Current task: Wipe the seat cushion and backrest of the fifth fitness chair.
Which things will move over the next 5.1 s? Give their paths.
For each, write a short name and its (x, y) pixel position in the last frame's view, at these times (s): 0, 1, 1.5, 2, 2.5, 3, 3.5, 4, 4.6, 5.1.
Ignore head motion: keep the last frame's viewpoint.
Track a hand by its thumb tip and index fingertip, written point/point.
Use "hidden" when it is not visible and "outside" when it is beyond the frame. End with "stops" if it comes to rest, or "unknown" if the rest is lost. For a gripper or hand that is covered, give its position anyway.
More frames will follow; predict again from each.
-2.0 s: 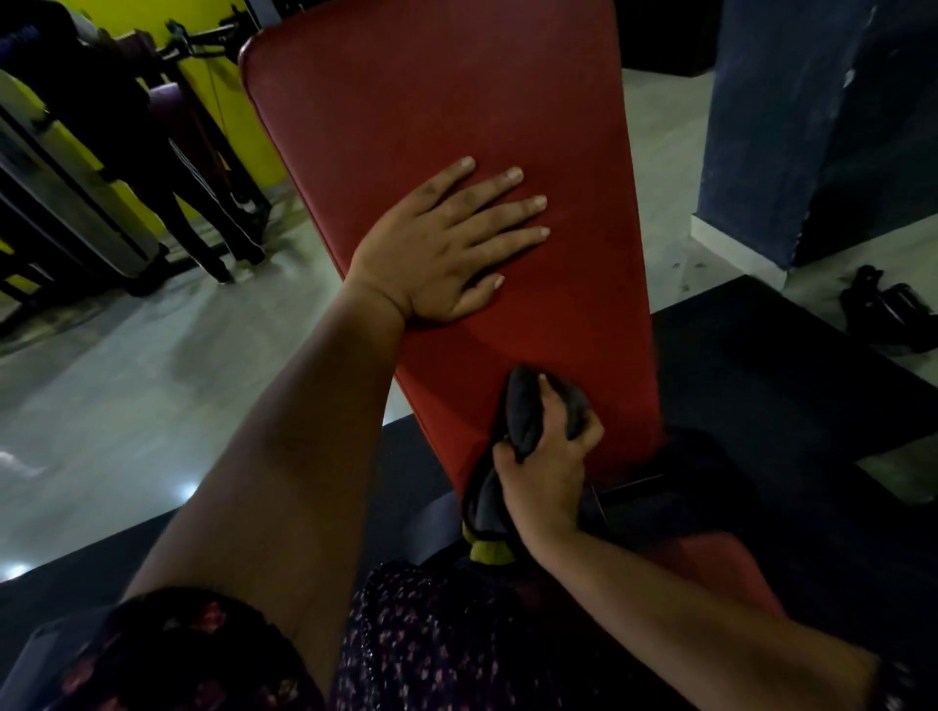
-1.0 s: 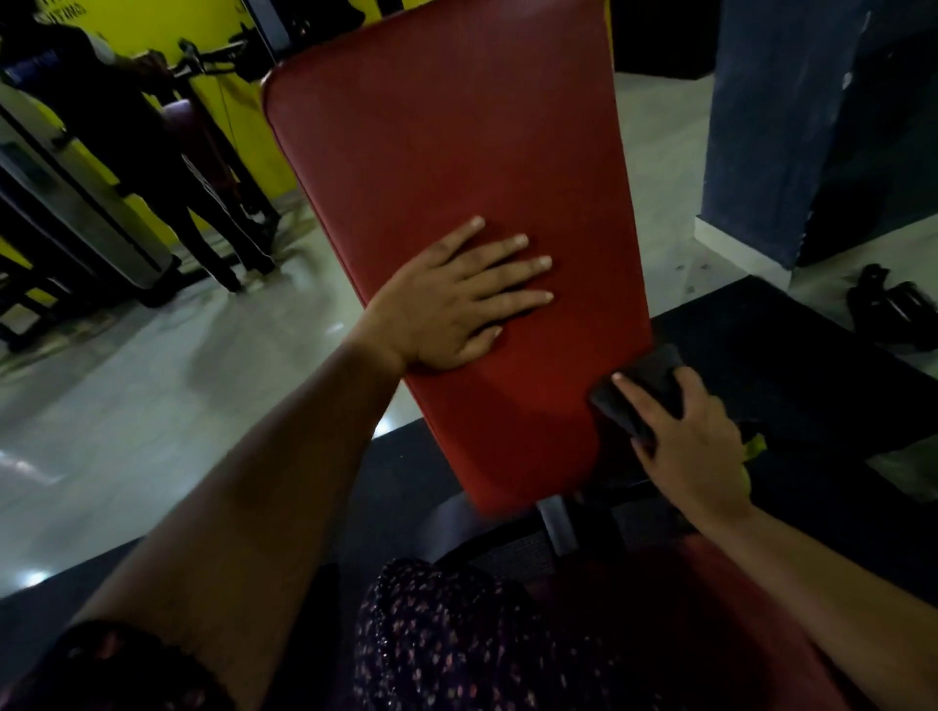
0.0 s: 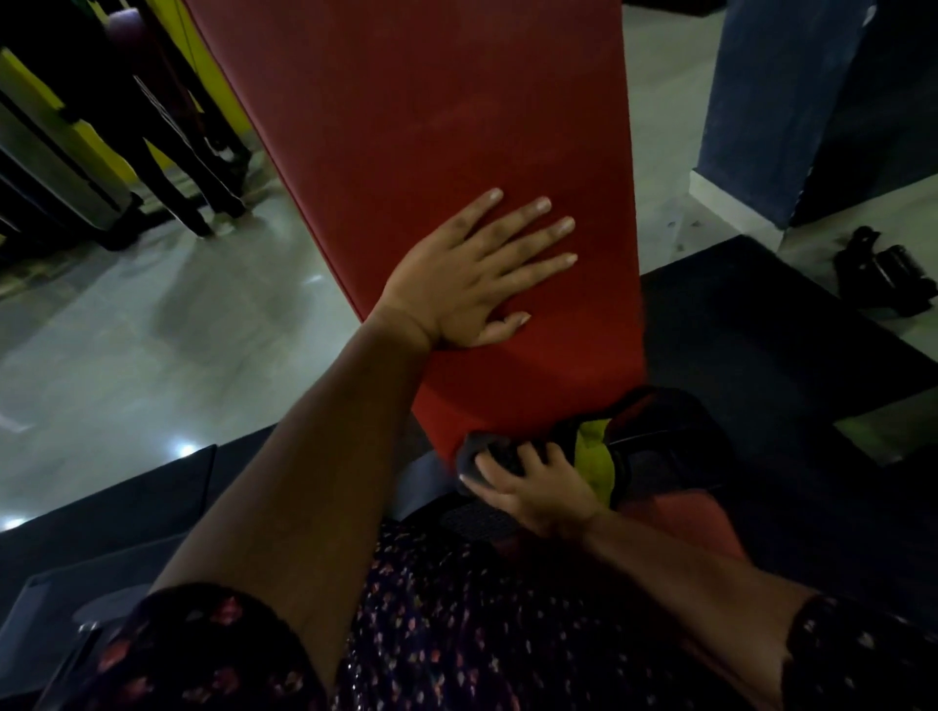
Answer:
grey and yellow cleaning cloth: (550, 462) (637, 419) (646, 401) (648, 316) (643, 147) (638, 44) outside outside outside outside
left hand: (529, 297)/(569, 234) (576, 183)/(615, 106) (576, 186)/(611, 106) (571, 190)/(608, 110) (468, 53)/outside (448, 81)/outside (417, 81)/outside (408, 98)/outside (397, 109)/(327, 15) (461, 252)/(413, 184)
right hand: (501, 478)/(477, 465) (627, 392)/(660, 348) (635, 369)/(648, 320) (634, 266)/(639, 214) (626, 82)/(634, 13) outside outside outside outside outside

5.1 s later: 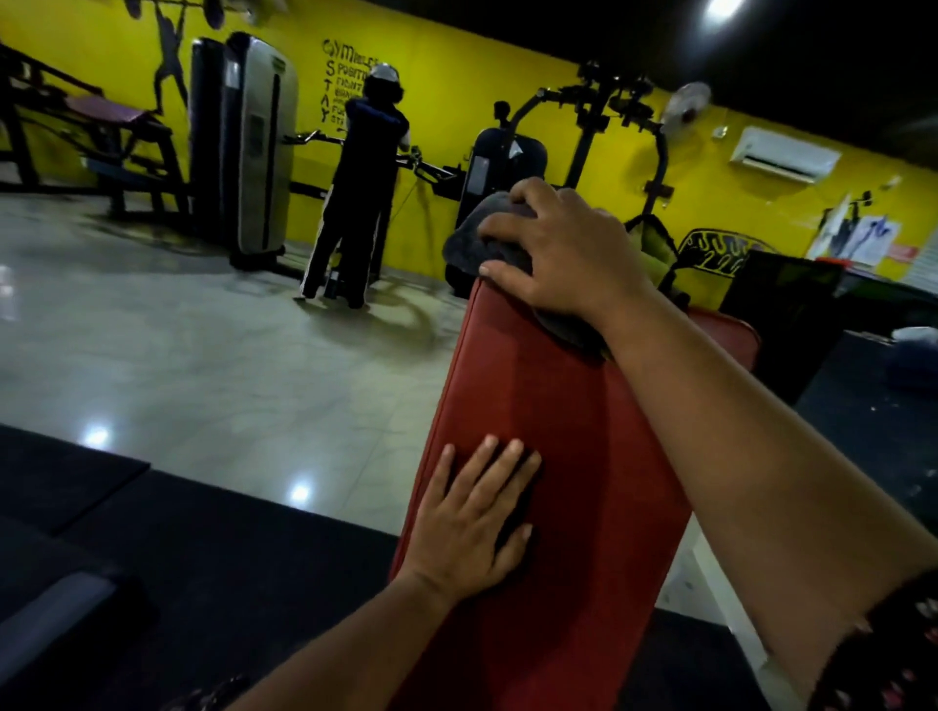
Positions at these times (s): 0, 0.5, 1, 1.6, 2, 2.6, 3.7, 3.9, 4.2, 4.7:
grey and yellow cleaning cloth: (557, 271) (559, 282) (511, 358) (567, 287) (622, 438) (486, 516) (440, 658) (448, 598) (445, 650) (443, 683)
left hand: (526, 508)/(527, 443) (523, 518)/(529, 453) (523, 514)/(523, 462) (522, 520)/(533, 457) (525, 299)/(559, 245) (571, 350)/(623, 313) (567, 387)/(605, 325) (569, 388)/(606, 327) (568, 397)/(611, 343) (549, 510)/(594, 483)
right hand: (484, 269)/(483, 223) (458, 336)/(446, 307) (425, 420)/(415, 422) (512, 271)/(503, 227) (561, 449)/(579, 393) (403, 515)/(403, 479) (364, 664)/(365, 625) (389, 577)/(389, 540) (371, 645)/(369, 601) (364, 669)/(363, 637)

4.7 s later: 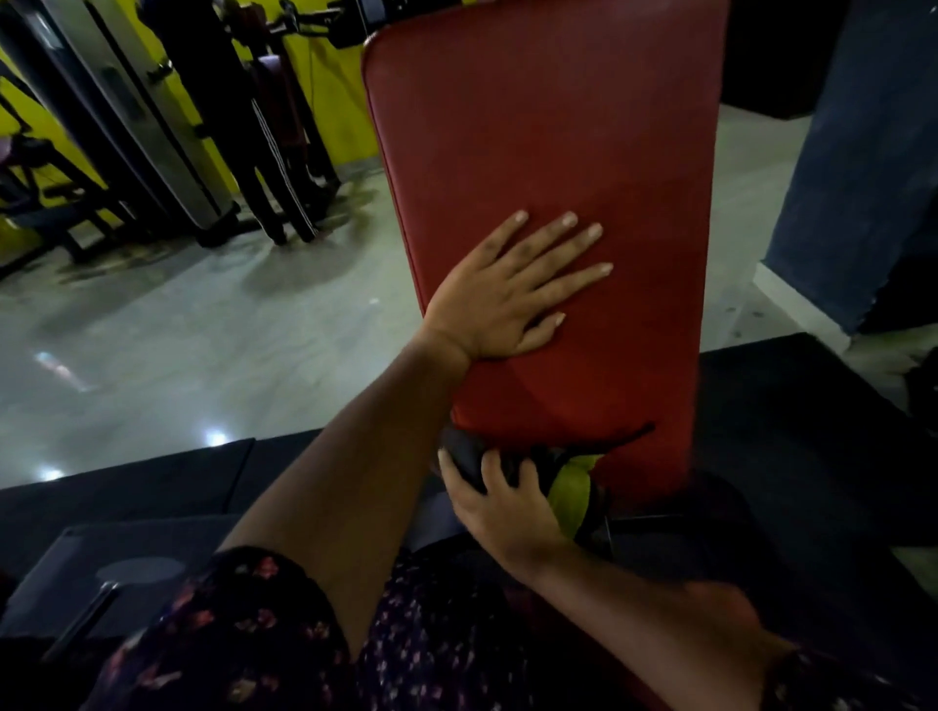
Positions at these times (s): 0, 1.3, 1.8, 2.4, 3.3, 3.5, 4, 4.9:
grey and yellow cleaning cloth: (539, 476) (593, 508) (628, 507) (681, 510) (739, 510) (653, 539) (619, 546) (436, 482)
left hand: (561, 299)/(596, 250) (563, 305)/(598, 247) (563, 306)/(600, 249) (564, 312)/(600, 250) (562, 311)/(598, 252) (560, 348)/(577, 292) (555, 367)/(563, 310) (291, 441)/(295, 383)
right hand: (470, 494)/(459, 474) (541, 541)/(524, 515) (559, 542)/(544, 513) (635, 529)/(613, 510) (712, 490)/(725, 438) (676, 490)/(685, 460) (644, 497)/(631, 514) (447, 396)/(430, 416)

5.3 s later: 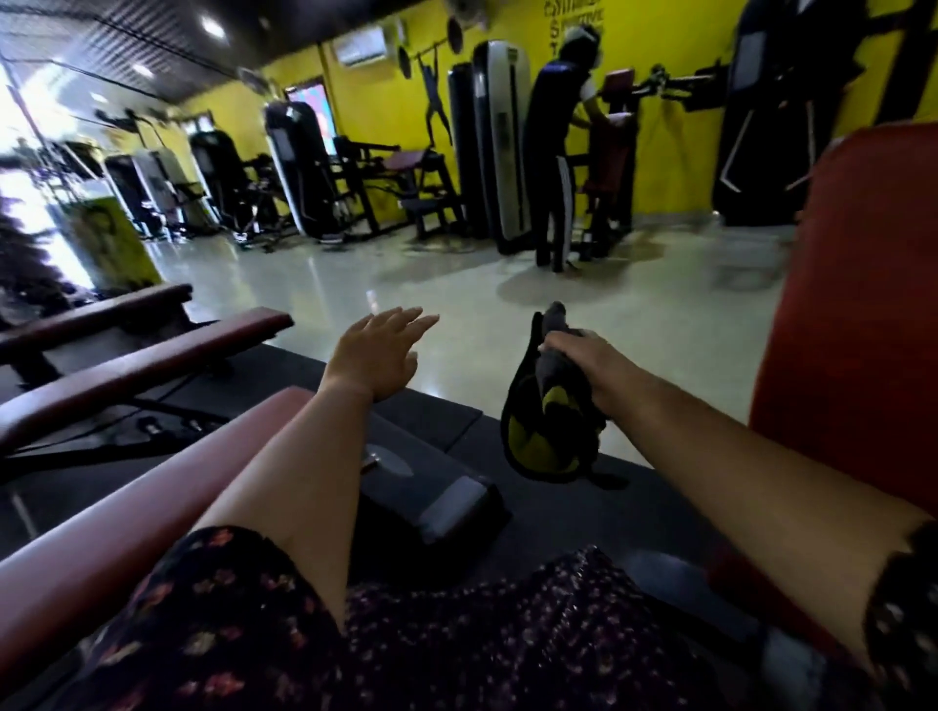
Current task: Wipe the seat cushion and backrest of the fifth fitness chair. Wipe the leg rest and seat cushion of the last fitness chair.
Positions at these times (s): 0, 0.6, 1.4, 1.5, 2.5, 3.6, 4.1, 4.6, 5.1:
grey and yellow cleaning cloth: (550, 403) (491, 357) (399, 293) (379, 270) (144, 180) hidden hidden hidden hidden
left hand: (411, 349)/(427, 303) (376, 357)/(380, 318) (303, 314)/(296, 295) (283, 296)/(274, 278) outside unknown
right hand: (536, 339)/(543, 346) (451, 340)/(458, 313) (365, 293)/(369, 277) (345, 275)/(347, 261) (102, 180)/(93, 168) unknown

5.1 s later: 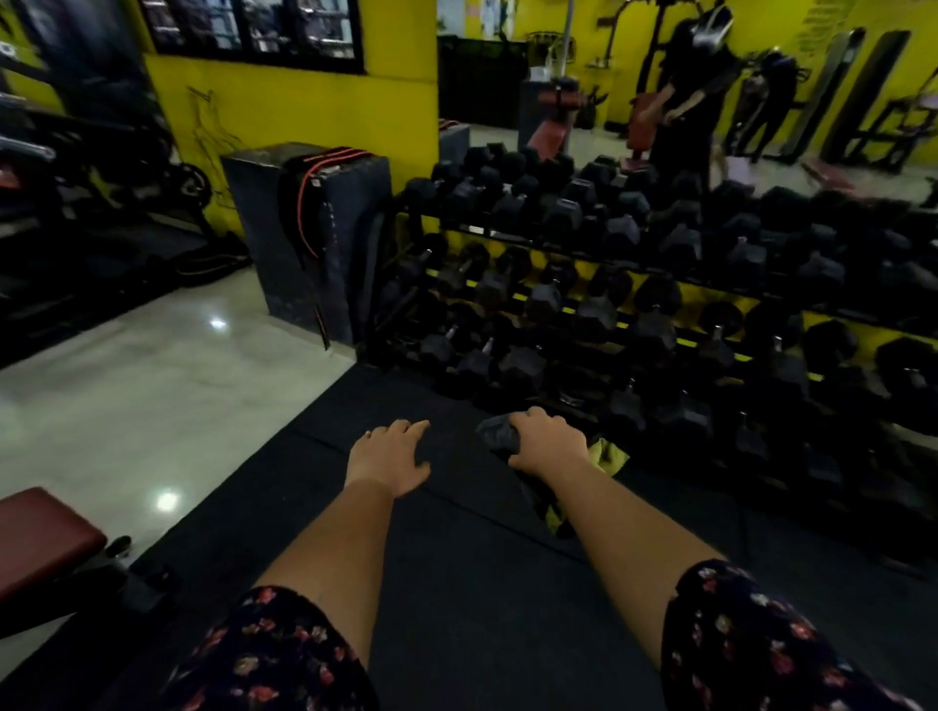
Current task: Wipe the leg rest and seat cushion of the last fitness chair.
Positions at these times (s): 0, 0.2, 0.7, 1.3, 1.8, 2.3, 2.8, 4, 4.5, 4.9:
grey and yellow cleaning cloth: (547, 463) (490, 407) (346, 337) (117, 345) outside outside outside hidden hidden hidden
left hand: (429, 459)/(426, 413) (384, 407)/(376, 370) (245, 353)/(228, 329) outside outside unknown
right hand: (510, 455)/(513, 421) (458, 401)/(462, 374) (313, 335)/(313, 320) (64, 361)/(38, 348) outside outside unknown

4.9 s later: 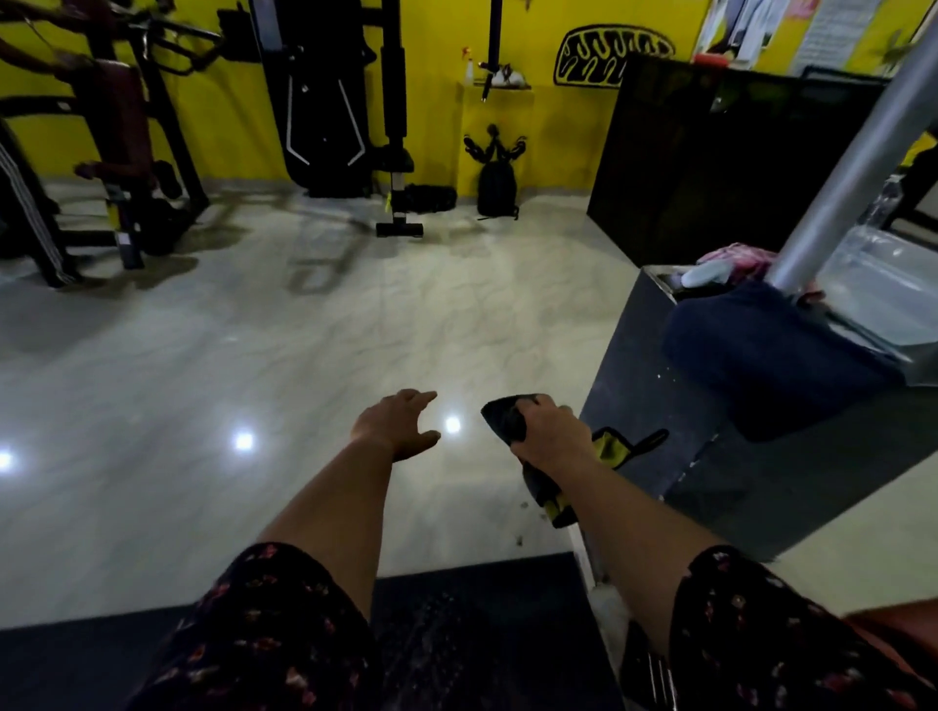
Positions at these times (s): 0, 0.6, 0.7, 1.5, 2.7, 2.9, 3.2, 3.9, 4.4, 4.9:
grey and yellow cleaning cloth: (545, 452) (493, 320) (498, 309) (537, 265) (586, 466) (613, 551) (650, 666) outside outside outside
left hand: (436, 423)/(433, 379) (417, 290)/(422, 263) (420, 275)/(428, 250) (478, 247)/(487, 230) (603, 387)/(655, 388) (633, 445)/(694, 454) (666, 513)/(736, 534) (879, 634)/outside (913, 676)/outside (911, 704)/outside
right hand: (513, 433)/(522, 398) (473, 309)/(481, 292) (478, 300)/(486, 283) (521, 256)/(532, 244) (595, 438)/(634, 454) (629, 516)/(676, 540) (676, 625)/(752, 646) outside outside outside

